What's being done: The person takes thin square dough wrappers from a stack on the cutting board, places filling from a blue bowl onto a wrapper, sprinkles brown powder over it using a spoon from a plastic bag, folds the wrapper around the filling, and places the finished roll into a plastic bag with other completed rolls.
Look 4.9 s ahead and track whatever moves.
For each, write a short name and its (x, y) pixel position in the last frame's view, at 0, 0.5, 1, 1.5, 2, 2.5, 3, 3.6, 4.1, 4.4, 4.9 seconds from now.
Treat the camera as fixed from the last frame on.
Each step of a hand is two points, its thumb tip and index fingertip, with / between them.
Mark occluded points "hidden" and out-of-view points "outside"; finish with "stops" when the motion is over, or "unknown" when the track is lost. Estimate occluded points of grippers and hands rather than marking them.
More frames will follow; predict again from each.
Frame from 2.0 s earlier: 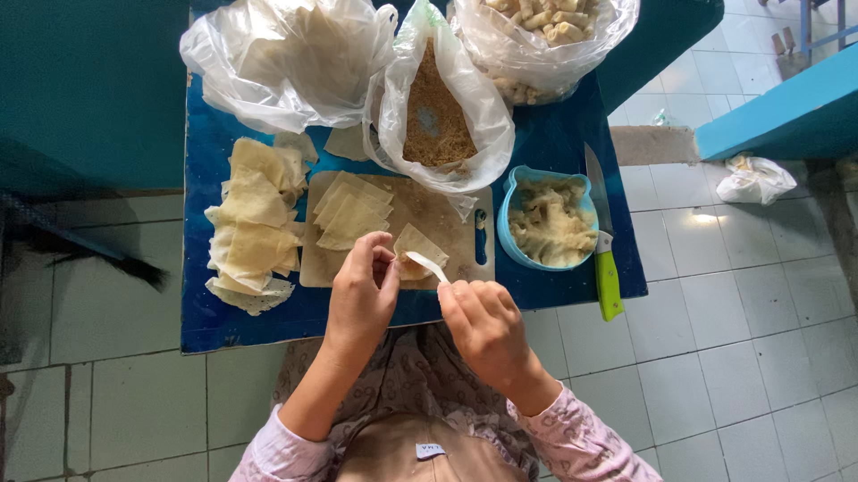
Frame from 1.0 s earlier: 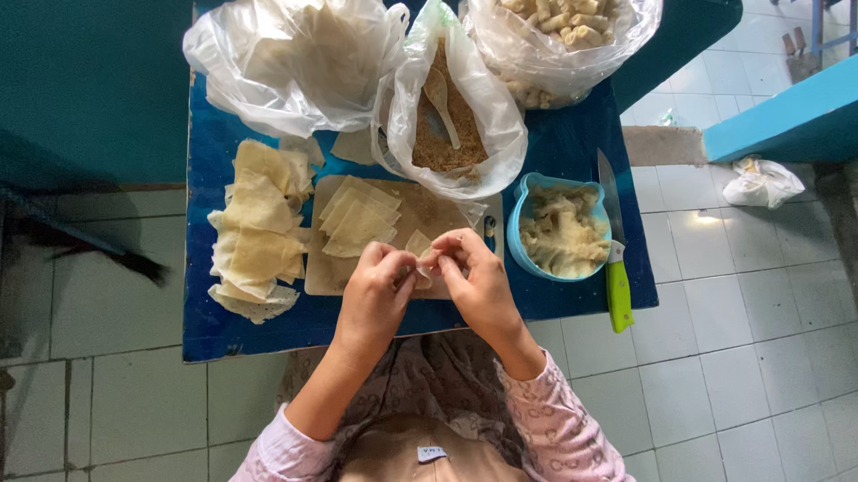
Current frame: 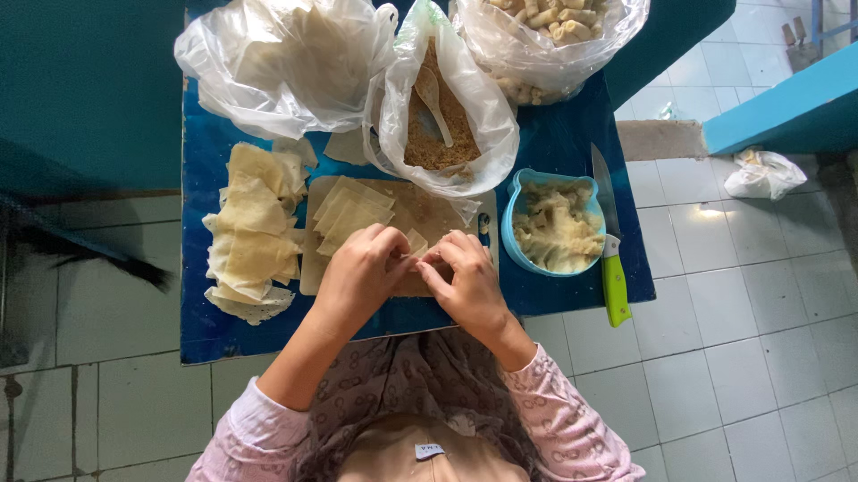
small white plastic spoon: (433, 102) (433, 102) (433, 102) (433, 102) (433, 102) (433, 102) (433, 102) (433, 99) (453, 134) (446, 142) (447, 219)
thin dough wrapper: hidden hidden hidden hidden hidden hidden (360, 212) (418, 257) stops
left hand: (411, 262)/(401, 253) (404, 276)/(401, 266) (401, 272)/(400, 263) (386, 280)/(396, 237) (315, 229)/(318, 179) (338, 207)/(331, 210) (340, 212)/(325, 216) (374, 254)/(358, 247) (406, 271)/(389, 261) (401, 263)/(390, 261) (401, 265)/(389, 263)
right hand: (421, 267)/(427, 264) (420, 274)/(420, 267) (418, 271)/(421, 260) (429, 274)/(416, 234) (411, 258)/(412, 224) outside (378, 262)/(378, 257) (456, 136)/(458, 135) (474, 142)/(472, 141) (478, 145)/(473, 144) (493, 229)/(484, 224)

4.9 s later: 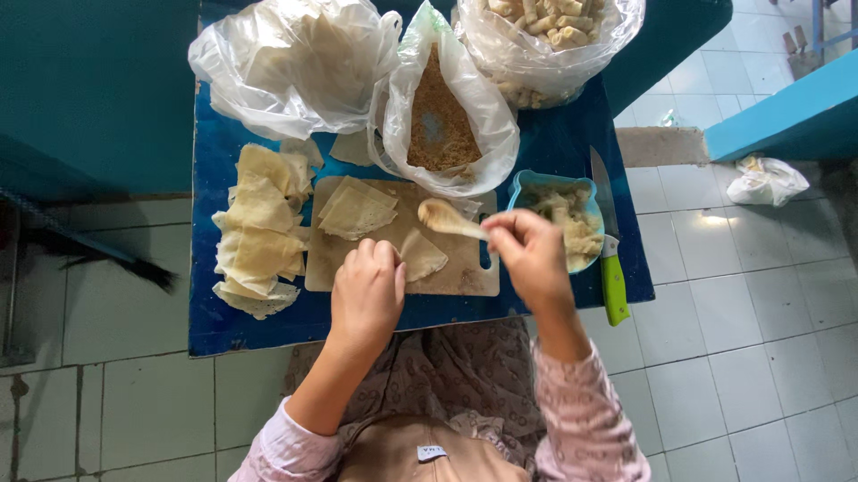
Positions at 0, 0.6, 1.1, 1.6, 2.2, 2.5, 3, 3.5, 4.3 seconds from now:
small white plastic spoon: (449, 221) (428, 268) (428, 143) (441, 137) stops
left hand: (404, 266)/(392, 264) (393, 275)/(382, 274) (411, 253)/(401, 253) (414, 270)/(406, 262) (409, 279)/(412, 263) (404, 287)/(415, 261) (407, 266)/(402, 257) (408, 258)/(403, 254) (399, 266)/(407, 227)
right hand: (495, 231)/(485, 226) (460, 315)/(448, 291) (469, 203)/(469, 168) (435, 259)/(441, 255) (436, 277)/(425, 263) (424, 261)/(424, 256) (419, 252)/(422, 249) (419, 259)/(421, 255) (441, 271)/(432, 227)

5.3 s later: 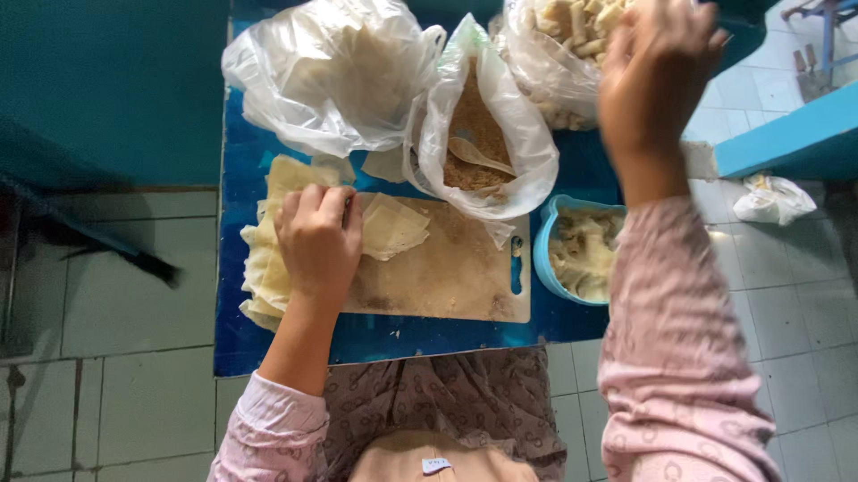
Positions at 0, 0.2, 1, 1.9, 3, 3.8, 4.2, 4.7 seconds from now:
small white plastic spoon: (475, 155) (475, 155) (475, 155) (460, 133) (450, 271) (449, 274) (448, 275) (476, 204)
left hand: (356, 200)/(349, 195) (366, 205)/(355, 210) (361, 217)/(358, 208) (410, 267)/(405, 251) (400, 269)/(394, 247) (412, 270)/(405, 244) (411, 272)/(402, 245) (420, 271)/(413, 246)
right hand: (628, 41)/(626, 39) (547, 74)/(539, 83) (498, 205)/(489, 195) (481, 147)/(480, 141) (483, 277)/(474, 270) (491, 300)/(476, 275) (489, 305)/(477, 279) (511, 221)/(501, 215)

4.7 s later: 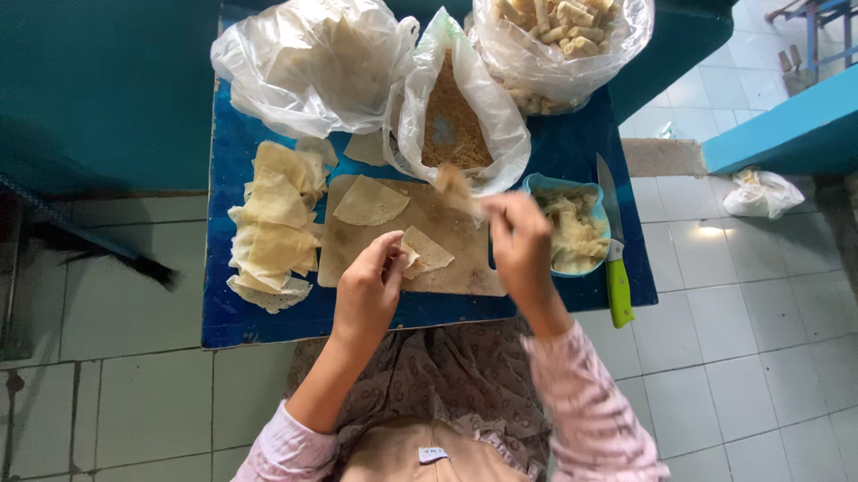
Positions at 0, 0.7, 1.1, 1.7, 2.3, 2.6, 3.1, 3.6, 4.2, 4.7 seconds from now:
small white plastic spoon: (459, 191) (447, 129) stops
left hand: (406, 257)/(399, 233) (410, 267)/(406, 256) (409, 272)/(411, 261) (401, 267)/(400, 259) (390, 269)/(397, 255) (402, 262)/(394, 256) (387, 282)/(399, 263) (383, 282)/(400, 260) (397, 257)/(395, 253) (391, 285)/(397, 259)
right hand: (492, 207)/(483, 201) (435, 246)/(433, 239) (422, 257)/(424, 250) (418, 259)/(425, 259) (416, 268)/(418, 263) (416, 261)/(419, 253) (426, 251)/(427, 245) (410, 236)/(415, 233) (415, 264)/(412, 254) (421, 281)/(413, 259)

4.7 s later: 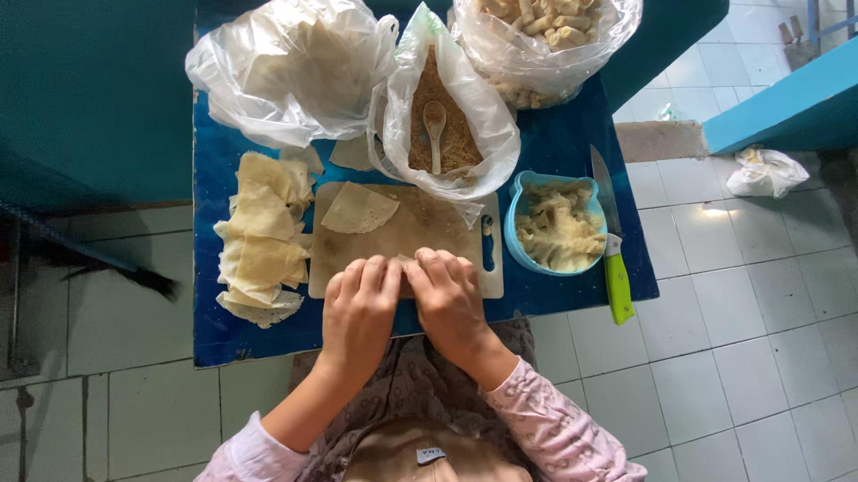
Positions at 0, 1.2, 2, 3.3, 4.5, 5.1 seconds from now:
thin dough wrapper: (402, 264) (402, 265) (404, 272) (385, 281) (416, 242) (415, 262)
left hand: (387, 288)/(392, 262) (392, 271)/(397, 257) (396, 271)/(393, 249) (379, 275)/(370, 250) (415, 253)/(400, 235) (406, 280)/(410, 265)
right hand: (418, 283)/(408, 261) (408, 275)/(408, 271) (521, 257)/(530, 256) (433, 288)/(394, 265) (422, 253)/(468, 195) (422, 277)/(435, 216)

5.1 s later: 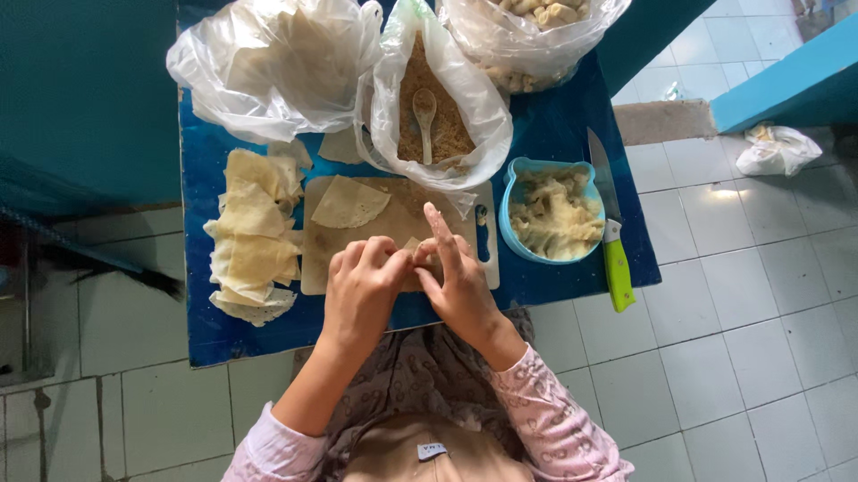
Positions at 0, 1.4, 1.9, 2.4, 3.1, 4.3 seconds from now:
thin dough wrapper: (412, 254) (410, 236) (407, 234) (445, 168) hidden hidden
thin dough wrapper: (349, 204) (349, 204) (349, 204) (349, 204) (366, 209) (367, 218)
left hand: (404, 272)/(407, 258) (331, 266)/(332, 215) (336, 260)/(330, 212) (335, 220)/(326, 202) (364, 224)/(356, 205) (351, 228)/(343, 205)
right hand: (419, 269)/(429, 207) (442, 254)/(424, 193) (414, 238)/(405, 188) (458, 178)/(452, 126) (398, 204)/(382, 139) outside

